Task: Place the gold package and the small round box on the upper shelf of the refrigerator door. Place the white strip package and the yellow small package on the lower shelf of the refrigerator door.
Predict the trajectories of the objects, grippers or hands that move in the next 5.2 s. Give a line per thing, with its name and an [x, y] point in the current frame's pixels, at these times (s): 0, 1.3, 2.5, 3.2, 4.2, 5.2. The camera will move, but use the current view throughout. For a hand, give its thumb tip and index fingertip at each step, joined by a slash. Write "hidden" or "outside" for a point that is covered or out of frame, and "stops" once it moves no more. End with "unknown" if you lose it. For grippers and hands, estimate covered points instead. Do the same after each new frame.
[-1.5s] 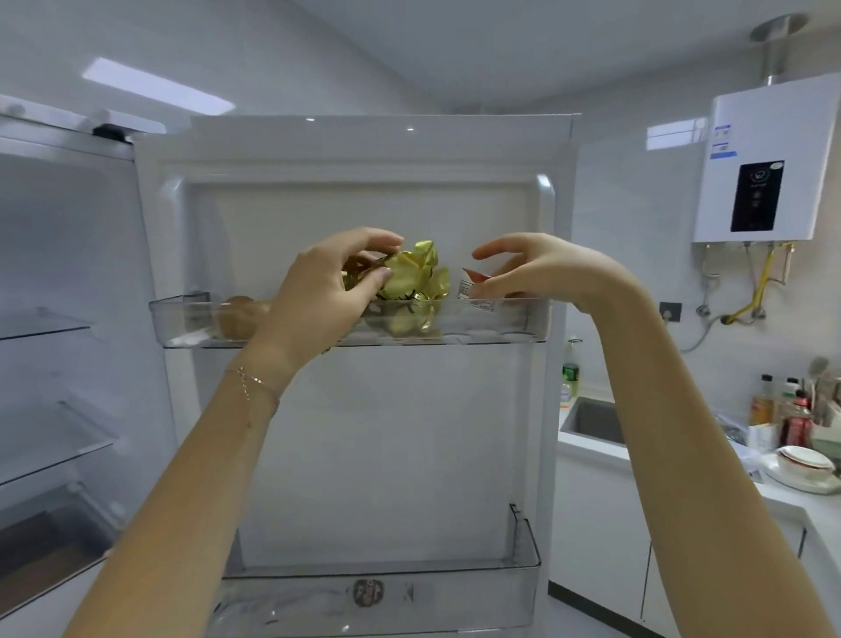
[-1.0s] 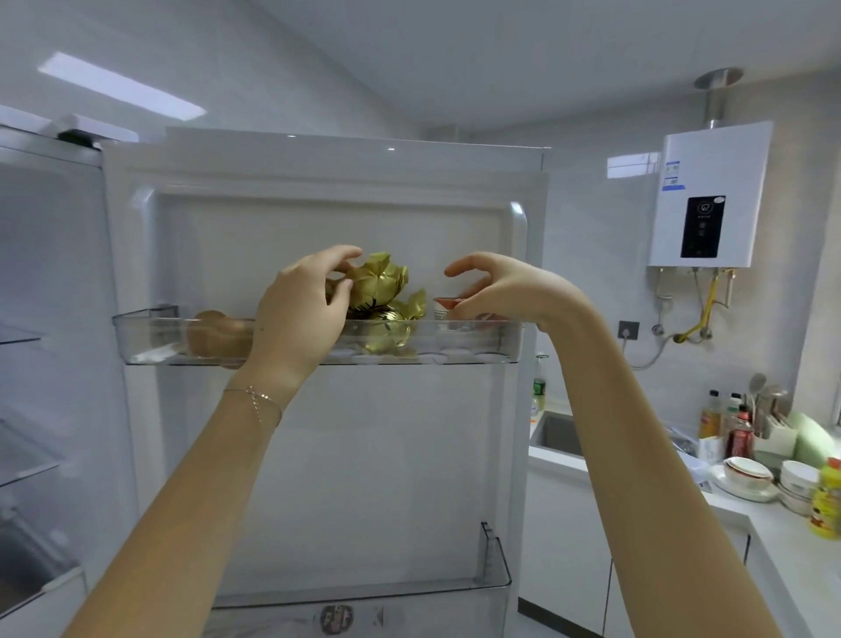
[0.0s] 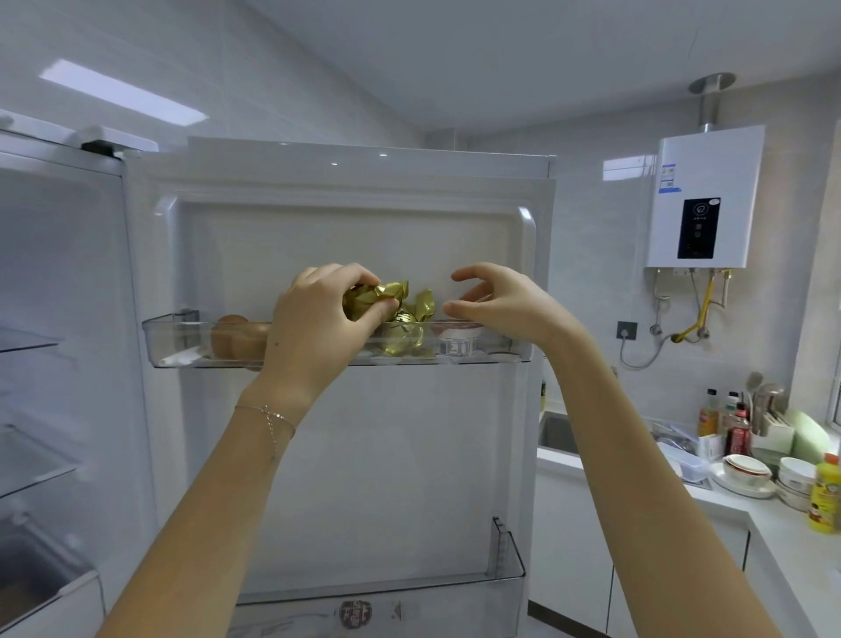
left hand: [394, 297]/[378, 288] [402, 297]/[386, 256] outside outside outside outside
right hand: [441, 304]/[449, 277] [465, 302]/[474, 272] outside outside outside outside

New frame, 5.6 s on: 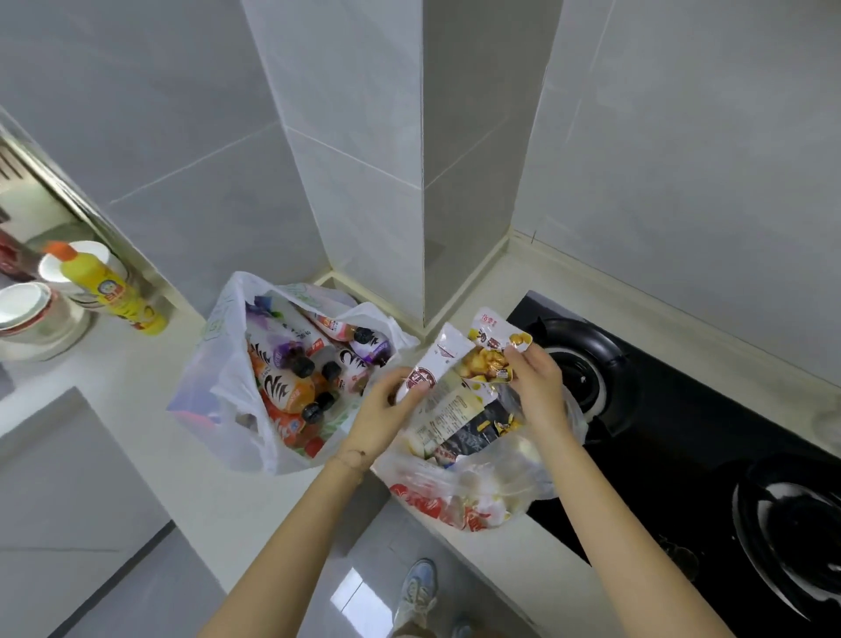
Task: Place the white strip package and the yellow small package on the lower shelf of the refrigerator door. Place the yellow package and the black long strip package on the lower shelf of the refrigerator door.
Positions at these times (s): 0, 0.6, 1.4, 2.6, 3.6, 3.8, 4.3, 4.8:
white strip package: [431, 367] [294, 637] hidden hidden hidden hidden hidden hidden
small yellow-and-white chestnut packet: [493, 349] [327, 529] hidden hidden hidden hidden hidden hidden
left hand: [428, 383]/[432, 377] [290, 613]/[279, 595] unknown
right hand: [504, 351]/[496, 348] [322, 522]/[310, 505] unknown

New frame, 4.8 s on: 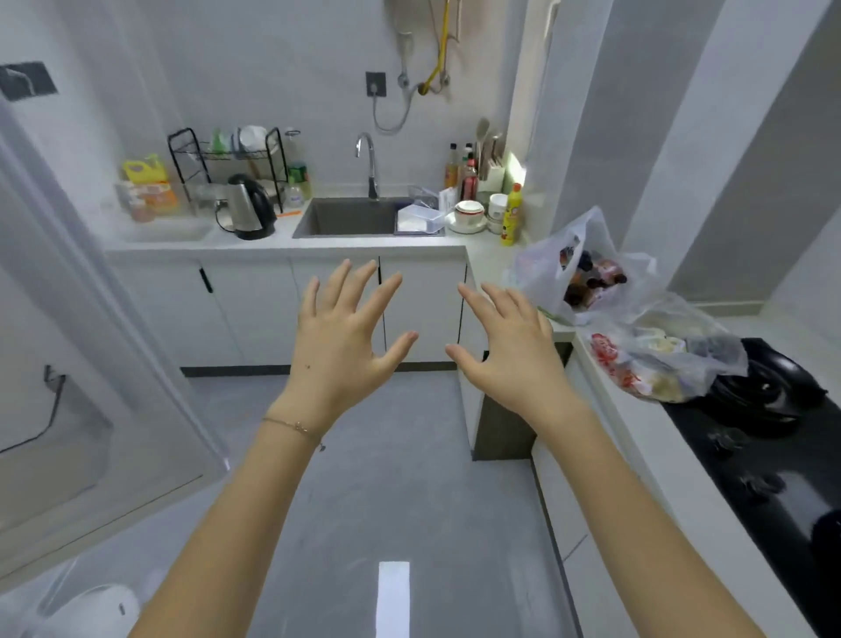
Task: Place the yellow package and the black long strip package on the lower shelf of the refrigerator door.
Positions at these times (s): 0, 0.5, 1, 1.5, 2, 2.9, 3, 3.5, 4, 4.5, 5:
pale yellow package with printed label: [653, 342] [653, 342] [653, 342] [653, 342] [653, 342] [653, 342] [648, 343] [655, 318] [666, 282] [596, 272] [458, 297]
long black strip package: hidden hidden [655, 348] [655, 348] [655, 348] [655, 348] [656, 350] [677, 352] [680, 324] [635, 290] [477, 297]
left hand: [413, 329]/[395, 276] [570, 276]/[564, 245] [633, 270]/[633, 249] [663, 303]/[656, 295] [648, 333]/[647, 320] [628, 340]/[632, 325] [632, 337]/[636, 324] [639, 313]/[640, 305] [660, 273]/[659, 272] [591, 267]/[585, 263] [442, 296]/[433, 287]
right hand: [448, 338]/[463, 275] [602, 291]/[629, 256] [670, 294]/[699, 277] [680, 316]/[697, 305] [666, 341]/[682, 335] [665, 356]/[671, 353] [669, 351]/[673, 351] [677, 355]/[680, 361] [677, 312]/[688, 316] [639, 272]/[636, 274] [485, 275]/[483, 280]

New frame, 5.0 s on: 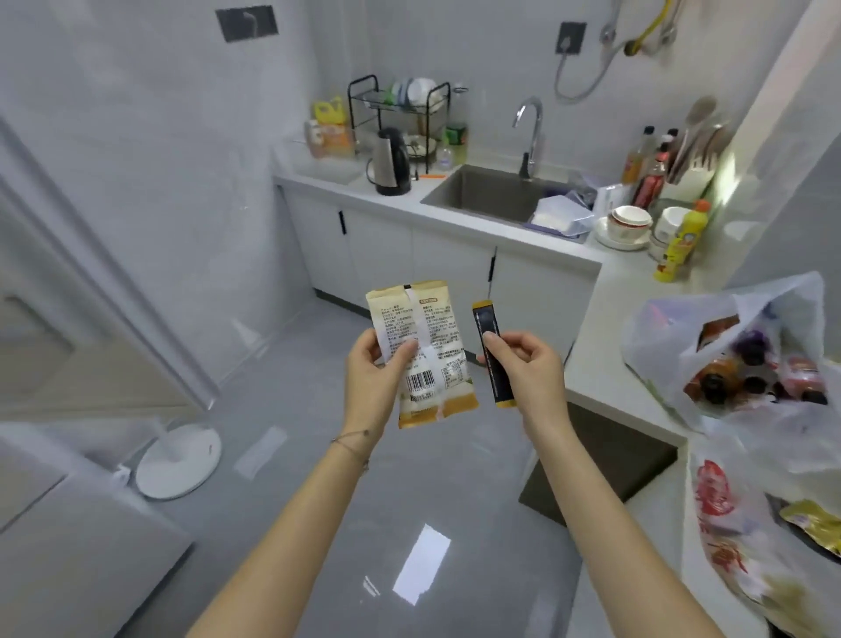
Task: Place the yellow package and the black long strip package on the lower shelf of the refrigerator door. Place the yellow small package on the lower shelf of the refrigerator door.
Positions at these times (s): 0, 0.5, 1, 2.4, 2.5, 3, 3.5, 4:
pale yellow package with printed label: [420, 353] outside outside outside outside outside outside hidden
long black strip package: [494, 353] [174, 405] outside [26, 337] [26, 352] [45, 369] [45, 369] hidden
left hand: [414, 341]/[409, 325] outside outside outside outside outside outside [229, 401]/[261, 303]
right hand: [487, 335]/[487, 339] [81, 410]/[86, 414] outside outside outside outside outside [291, 412]/[351, 331]

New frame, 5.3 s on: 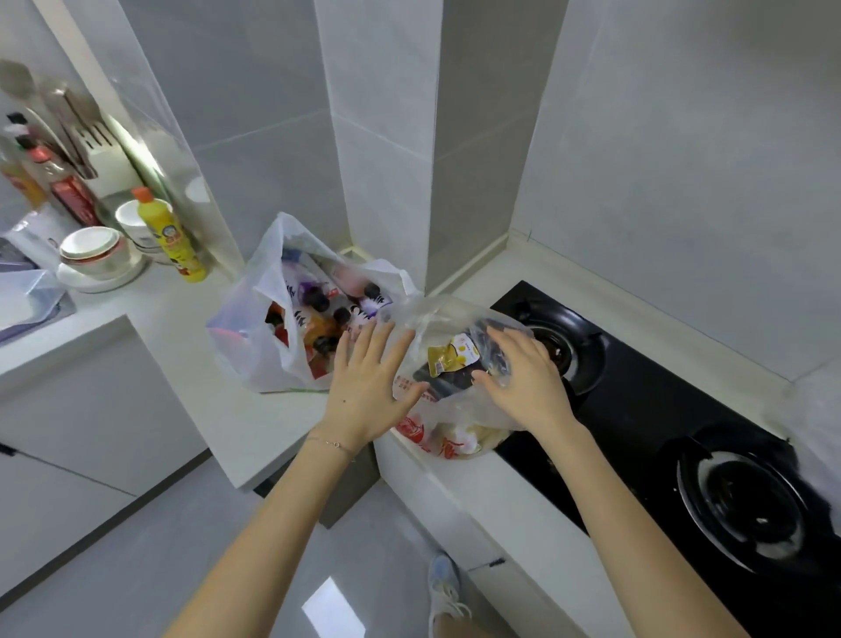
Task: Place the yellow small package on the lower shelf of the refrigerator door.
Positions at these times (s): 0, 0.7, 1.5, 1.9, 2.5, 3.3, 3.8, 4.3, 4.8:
small gold-and-white snack packet: [452, 354] [452, 354] [452, 354] [459, 352] [397, 340] outside hidden hidden hidden
small yellow-and-white chestnut packet: hidden [479, 368] [479, 368] [487, 360] [483, 338] outside hidden hidden hidden
left hand: [423, 378]/[407, 334] [458, 350]/[454, 325] [445, 363]/[441, 344] [440, 375]/[440, 352] [409, 359]/[389, 353] outside unknown
right hand: [475, 371]/[491, 326] [471, 372]/[476, 342] [496, 399]/[484, 378] [481, 375]/[494, 361] [487, 330]/[498, 323] outside unknown

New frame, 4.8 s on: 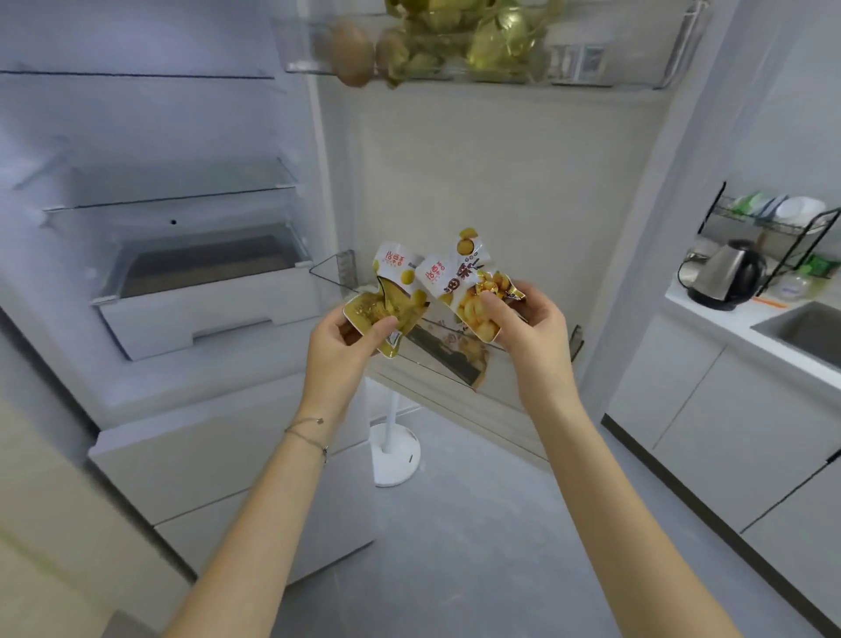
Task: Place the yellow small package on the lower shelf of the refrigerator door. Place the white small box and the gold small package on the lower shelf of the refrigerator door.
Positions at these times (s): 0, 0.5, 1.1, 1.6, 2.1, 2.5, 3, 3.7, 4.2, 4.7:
small gold-and-white snack packet: [388, 300] [381, 243] [381, 292] [394, 302] [412, 315] hidden hidden hidden hidden hidden
small yellow-and-white chestnut packet: [470, 285] [445, 270] [426, 321] [450, 339] [450, 339] hidden hidden hidden hidden hidden
left hand: [392, 316]/[385, 300] [383, 258]/[379, 228] [379, 301]/[391, 287] [436, 279]/[455, 240] [694, 422]/[716, 346] outside outside unknown
right hand: [485, 294]/[487, 284] [457, 274]/[464, 262] [435, 317]/[447, 327] [474, 305]/[513, 270] [750, 460]/outside outside unknown

